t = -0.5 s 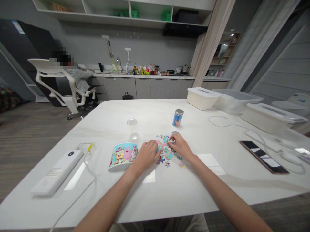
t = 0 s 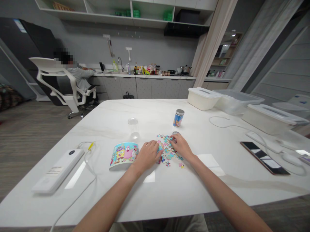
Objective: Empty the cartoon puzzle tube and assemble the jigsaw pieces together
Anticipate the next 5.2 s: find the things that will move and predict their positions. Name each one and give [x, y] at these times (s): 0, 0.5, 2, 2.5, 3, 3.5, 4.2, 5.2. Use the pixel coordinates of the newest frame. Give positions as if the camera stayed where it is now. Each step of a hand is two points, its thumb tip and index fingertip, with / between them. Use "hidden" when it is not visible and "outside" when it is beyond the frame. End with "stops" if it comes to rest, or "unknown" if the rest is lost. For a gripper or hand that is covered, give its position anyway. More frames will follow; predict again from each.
left hand: [162, 151]/[160, 148] [162, 151]/[159, 149] [160, 152]/[158, 146] [161, 152]/[159, 153] [158, 152]/[159, 152] [155, 150]/[159, 148] [154, 149]/[155, 151] [165, 159]/[167, 159]
right hand: [170, 140]/[169, 138] [170, 142]/[171, 143] [163, 145]/[160, 141] [164, 144]/[163, 142] [163, 146]/[161, 145] [164, 145]/[161, 146] [172, 138]/[171, 139] [177, 149]/[173, 149]

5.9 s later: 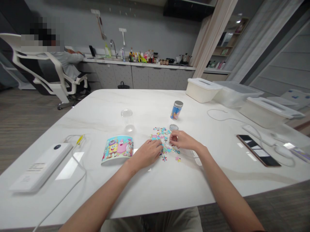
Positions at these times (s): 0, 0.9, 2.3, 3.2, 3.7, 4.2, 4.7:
left hand: [160, 152]/[162, 152] [160, 153]/[162, 152] [164, 154]/[163, 147] [164, 155]/[163, 152] [164, 155]/[163, 151] [151, 144]/[152, 139] [150, 144]/[150, 145]
right hand: [172, 142]/[171, 143] [166, 140]/[165, 138] [174, 134]/[171, 135] [176, 143]/[174, 144] [176, 140]/[173, 140] [169, 140]/[165, 142] [168, 139]/[163, 139]

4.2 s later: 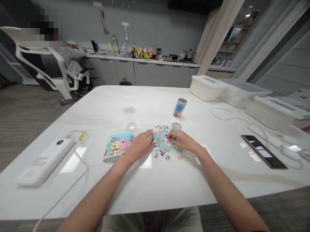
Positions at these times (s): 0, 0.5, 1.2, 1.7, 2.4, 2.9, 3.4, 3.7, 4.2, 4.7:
small multicolored jigsaw piece: hidden hidden hidden hidden hidden [160, 144] [160, 141] [161, 138] stops
left hand: [153, 141]/[154, 137] [152, 142]/[152, 143] [155, 147]/[158, 147] [153, 140]/[152, 141] [152, 140]/[154, 143] [158, 146]/[158, 146] [158, 141]/[159, 142] [160, 139]/[161, 141] [161, 140]/[162, 142] [164, 144]/[162, 141]
right hand: [171, 138]/[168, 141] [170, 138]/[165, 137] [162, 148]/[160, 144] [163, 144]/[160, 143] [161, 146]/[158, 145] [162, 145]/[162, 146] [162, 143]/[161, 142] [162, 141]/[163, 140] [163, 139]/[163, 137] [164, 139]/[159, 137]

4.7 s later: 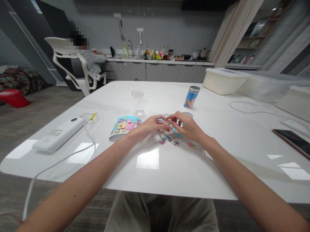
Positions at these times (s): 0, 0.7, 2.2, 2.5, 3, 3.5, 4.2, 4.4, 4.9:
small multicolored jigsaw piece: [168, 120] [169, 121] [170, 140] [164, 134] [175, 144] [173, 143] stops
left hand: [171, 127]/[170, 125] [170, 124]/[169, 124] [172, 143]/[169, 141] [165, 134]/[164, 133] [175, 145]/[173, 145] [173, 143]/[170, 145] [169, 141]/[167, 143] [166, 137]/[165, 141] [153, 128]/[151, 128]
right hand: [171, 122]/[166, 120] [170, 124]/[168, 121] [172, 129]/[171, 130] [180, 136]/[189, 141] [176, 130]/[185, 135] [178, 127]/[183, 132] [186, 128]/[187, 127] [185, 127]/[184, 127] [182, 125]/[181, 124]

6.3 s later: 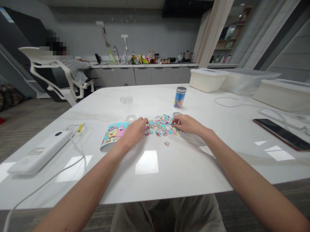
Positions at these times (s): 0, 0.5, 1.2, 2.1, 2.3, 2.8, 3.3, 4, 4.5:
small multicolored jigsaw piece: [167, 144] [167, 144] [166, 142] [168, 137] [168, 137] hidden hidden hidden hidden
pale pink jigsaw piece: hidden [146, 127] [153, 128] [160, 131] [163, 138] [166, 148] stops
left hand: [143, 127]/[148, 125] [144, 127]/[145, 130] [153, 128]/[151, 127] [162, 131]/[159, 131] [163, 138]/[164, 137] [163, 139]/[159, 141] [148, 128]/[148, 128] [157, 135]/[156, 133] [151, 133]/[150, 135]
right hand: [175, 125]/[173, 125] [174, 125]/[172, 126] [166, 142]/[167, 142] [176, 131]/[170, 133] [183, 119]/[178, 120] [184, 121]/[184, 123] [179, 127]/[180, 128] [182, 124]/[182, 124] [171, 134]/[171, 134]

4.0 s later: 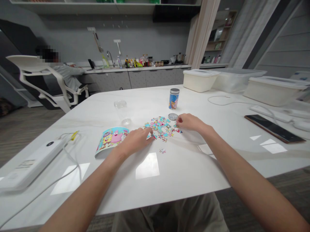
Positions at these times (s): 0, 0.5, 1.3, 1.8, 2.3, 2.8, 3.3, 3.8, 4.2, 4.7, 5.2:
pale pink jigsaw piece: [162, 151] [162, 151] [162, 151] [162, 151] [162, 151] [162, 151] [163, 151] [159, 147] [156, 148] [162, 153] [162, 153]
pink patterned jigsaw piece: hidden hidden hidden hidden hidden [164, 138] [171, 108] [169, 109] [166, 116] [164, 140] [167, 143]
left hand: [153, 138]/[152, 135] [147, 136]/[147, 138] [147, 131]/[145, 129] [144, 131]/[143, 132] [143, 136]/[142, 136] [155, 143]/[149, 146] [161, 150]/[163, 149] [157, 143]/[157, 141] [150, 147]/[152, 146] [162, 154]/[160, 152] [159, 150]/[151, 152]
right hand: [178, 125]/[178, 125] [167, 136]/[167, 136] [170, 138]/[166, 139] [167, 140]/[169, 138] [169, 141]/[168, 140] [169, 143]/[165, 141] [170, 109]/[174, 108] [170, 112]/[168, 111] [168, 119]/[166, 118] [167, 143]/[164, 143] [168, 143]/[165, 141]

